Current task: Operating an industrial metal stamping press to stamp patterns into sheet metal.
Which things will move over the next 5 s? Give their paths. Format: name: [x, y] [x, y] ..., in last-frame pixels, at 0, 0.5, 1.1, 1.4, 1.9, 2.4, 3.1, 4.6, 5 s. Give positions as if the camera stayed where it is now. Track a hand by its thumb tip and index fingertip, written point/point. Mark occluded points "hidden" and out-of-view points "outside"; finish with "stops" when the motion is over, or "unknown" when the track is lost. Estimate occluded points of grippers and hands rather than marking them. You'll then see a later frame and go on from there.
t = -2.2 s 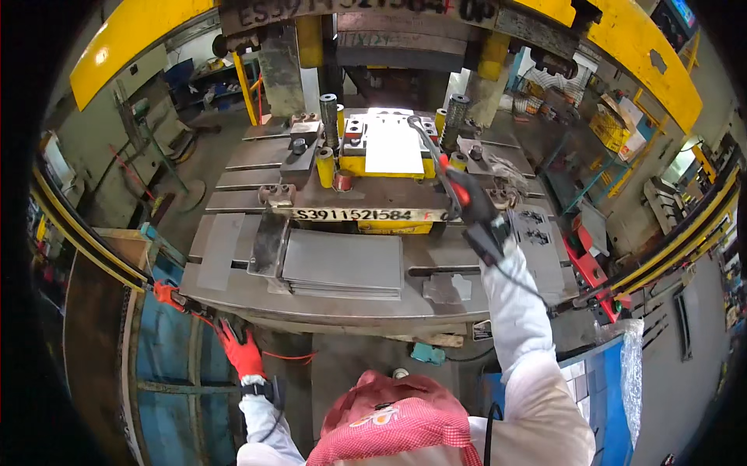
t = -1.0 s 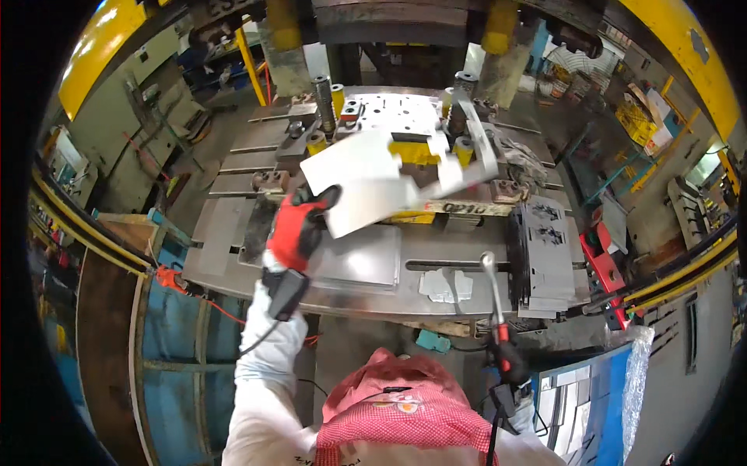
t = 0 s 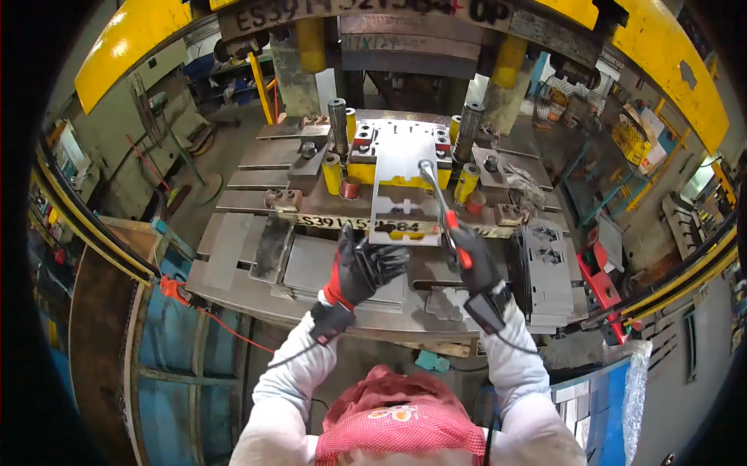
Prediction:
red-handled magnetic pickup tool: [445, 210] [440, 185] [477, 325] [472, 372] [474, 387] [476, 380] [473, 382] [459, 180] [488, 339]
rectangular metal sheet: [405, 186] [402, 163] [399, 163] [399, 164] [399, 164] [400, 164] [400, 177] [395, 170] [229, 285]
stamped metal part: hidden hidden hidden hidden hidden hidden hidden [414, 116] [457, 292]
left hand: [349, 225]/[391, 226] [386, 198]/[412, 198] [388, 197]/[413, 198] [388, 197]/[413, 199] [389, 195]/[414, 198] [386, 196]/[414, 197] [382, 189]/[410, 196] [380, 210]/[389, 197] [231, 350]/[234, 332]
right hand: [459, 233]/[446, 228] [451, 195]/[442, 198] [484, 351]/[474, 343] [477, 393]/[467, 389] [475, 407]/[465, 401] [479, 400]/[470, 391] [476, 405]/[464, 395] [472, 200]/[455, 196] [498, 359]/[485, 348]

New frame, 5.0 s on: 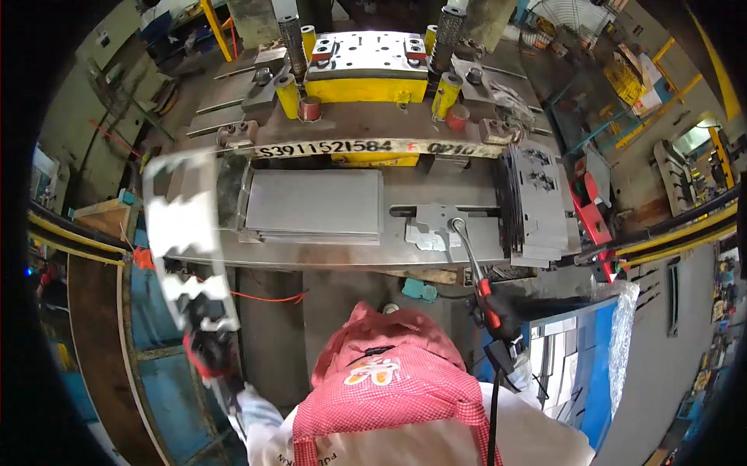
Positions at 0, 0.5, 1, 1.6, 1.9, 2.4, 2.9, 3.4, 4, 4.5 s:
red-handled magnetic pickup tool: [477, 273] [471, 265] [426, 212] [461, 285] [467, 194] [453, 192] [442, 180] [438, 177] [448, 179] [449, 178]
rectangular metal sheet: [189, 242] [109, 357] hidden hidden hidden hidden hidden hidden hidden hidden
rectangular metal sheet: [314, 202] [314, 202] [305, 202] [347, 169] [381, 79] [378, 80] [370, 78] [362, 76] [372, 78] [377, 78]
stamped metal part: [441, 219] [434, 234] stops
left hand: [204, 313]/[206, 291] [124, 328]/[126, 316] [313, 269]/[329, 253] [329, 215]/[341, 200] [361, 106]/[374, 102] [354, 114]/[363, 101] [344, 108]/[359, 113] [347, 112]/[355, 116] [360, 106]/[374, 112] [361, 115]/[364, 122]
right hand: [489, 297]/[475, 283] [477, 290]/[471, 272] [439, 241]/[427, 222] [480, 320]/[457, 294] [486, 232]/[465, 216] [474, 223]/[452, 205] [466, 211]/[444, 193] [464, 210]/[444, 198] [470, 209]/[451, 202] [468, 207]/[446, 195]

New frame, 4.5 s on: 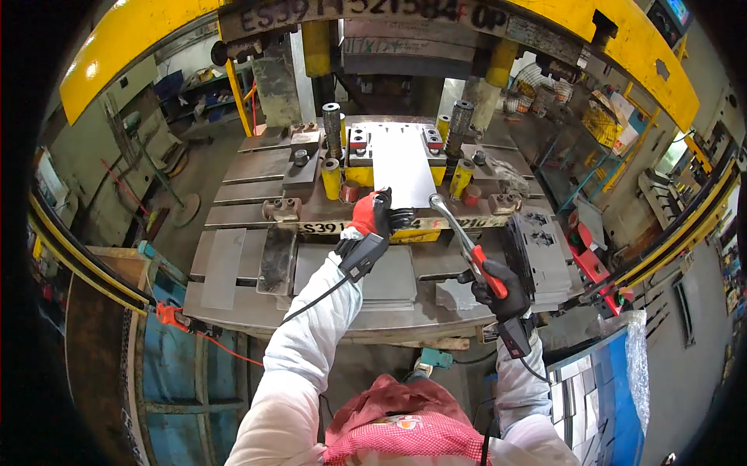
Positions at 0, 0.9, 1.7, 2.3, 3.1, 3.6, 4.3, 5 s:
red-handled magnetic pickup tool: [470, 243] [465, 246] [452, 205] [501, 268] [484, 328] [490, 332] [471, 342] [453, 363]
rectangular metal sheet: [403, 165] [399, 188] [389, 168] [396, 169] [390, 155] [393, 150] stops
stamped metal part: hidden hidden hidden [459, 215] [453, 293] stops
left hand: [382, 198]/[385, 204] [375, 191]/[389, 194] [373, 196]/[377, 201] [370, 195]/[380, 195] [373, 178]/[381, 183] [377, 163]/[385, 166] [245, 306]/[224, 295] [254, 321]/[238, 307]
right hand: [489, 263]/[468, 257] [486, 265]/[467, 258] [473, 220]/[456, 217] [511, 289]/[495, 282] [498, 346]/[486, 342] [502, 352]/[491, 352] [485, 359]/[469, 354] [465, 381]/[450, 380]

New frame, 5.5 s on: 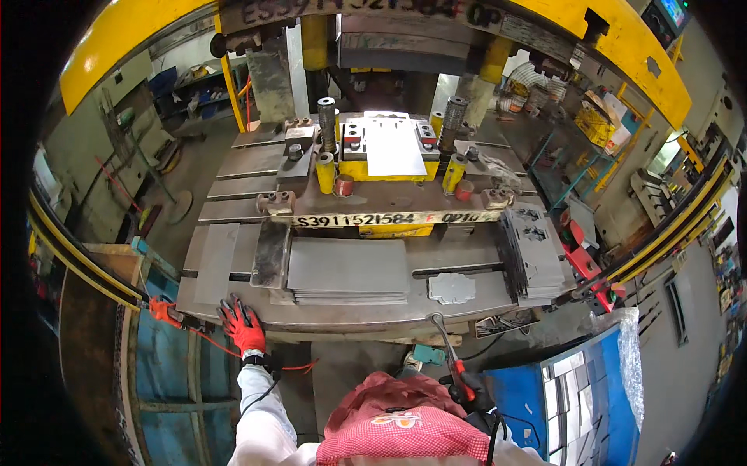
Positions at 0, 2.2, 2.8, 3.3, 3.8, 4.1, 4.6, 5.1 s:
red-handled magnetic pickup tool: [455, 358] [488, 234] [509, 306] [461, 299] [443, 181] [429, 173] [488, 246] [489, 367]
rectangular metal sheet: [392, 144] [392, 144] [402, 153] [405, 273] [408, 165] [394, 158] stops
stamped metal part: hidden [436, 177] [450, 289] stops
left hand: [249, 311]/[234, 298] [372, 243]/[368, 218] [373, 193]/[366, 183] [370, 205]/[378, 199] [361, 192]/[390, 195] [379, 189]/[405, 191] [383, 187]/[406, 189] [384, 186]/[405, 187]
right hand: [466, 376]/[453, 368] [502, 256]/[483, 248] [512, 333]/[503, 314] [487, 325]/[462, 300] [458, 191]/[446, 193] [446, 182]/[435, 189] [497, 270]/[483, 266] [495, 384]/[483, 377]

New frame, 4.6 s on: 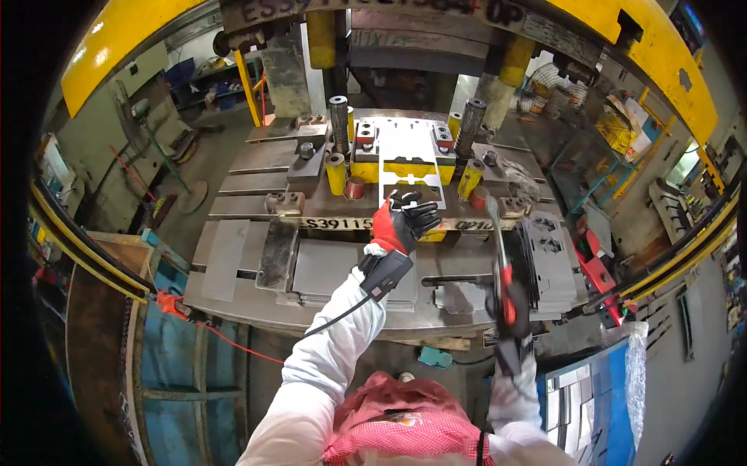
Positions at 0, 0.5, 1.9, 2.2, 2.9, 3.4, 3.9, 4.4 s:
red-handled magnetic pickup tool: [502, 259] [493, 380] [489, 361] [474, 231] [507, 291] [494, 334] [444, 278] [476, 340]
rectangular metal sheet: [409, 162] [411, 164] [413, 164] [411, 165] [341, 261] [101, 375] hidden hidden
rectangular metal sheet: [334, 268] [334, 268] [334, 268] [334, 268] [334, 268] [334, 268] [334, 268] [368, 290]
stamped metal part: hidden hidden hidden hidden [474, 236] [460, 297] stops
left hand: [396, 191]/[420, 193] [398, 190]/[419, 192] [394, 187]/[419, 191] [390, 193]/[414, 196] [282, 325]/[291, 304] [124, 359]/[132, 349] [336, 336]/[342, 325] [383, 319]/[377, 302]
right hand: [509, 284]/[495, 278] [497, 398]/[486, 389] [493, 384]/[482, 371] [486, 253]/[473, 235] [522, 315]/[500, 298] [503, 355]/[497, 345] [459, 294]/[447, 288] [495, 364]/[478, 338]

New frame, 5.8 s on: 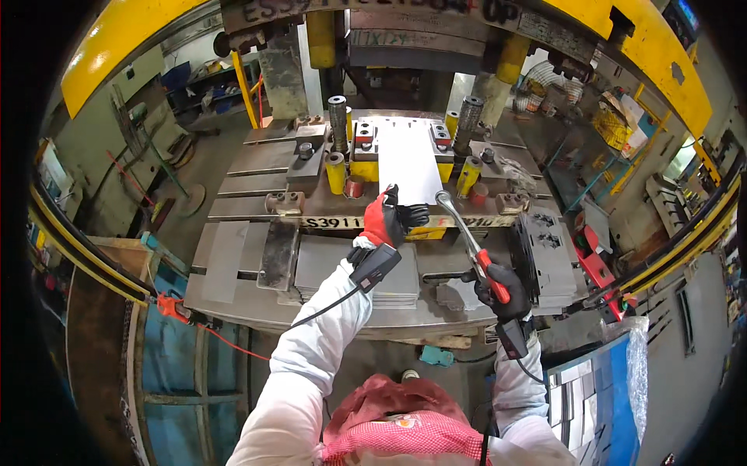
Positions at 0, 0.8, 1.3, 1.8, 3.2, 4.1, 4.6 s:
red-handled magnetic pickup tool: [475, 246] [473, 243] [474, 240] [474, 244] [461, 151] [493, 326] [490, 332]
rectangular metal sheet: [410, 162] [405, 163] [406, 161] [408, 165] [403, 162] [406, 146] [400, 145]
stamped metal part: hidden hidden hidden hidden [423, 109] [460, 294] [458, 294]
left hand: [390, 188]/[405, 186] [389, 187]/[406, 188] [387, 187]/[406, 187] [386, 186]/[407, 187] [384, 189]/[398, 187] [389, 162]/[399, 162] [375, 168]/[390, 169]
right hand: [493, 267]/[475, 259] [494, 264]/[473, 254] [496, 261]/[478, 259] [496, 261]/[476, 258] [475, 172]/[457, 169] [501, 346]/[494, 336] [501, 353]/[488, 350]

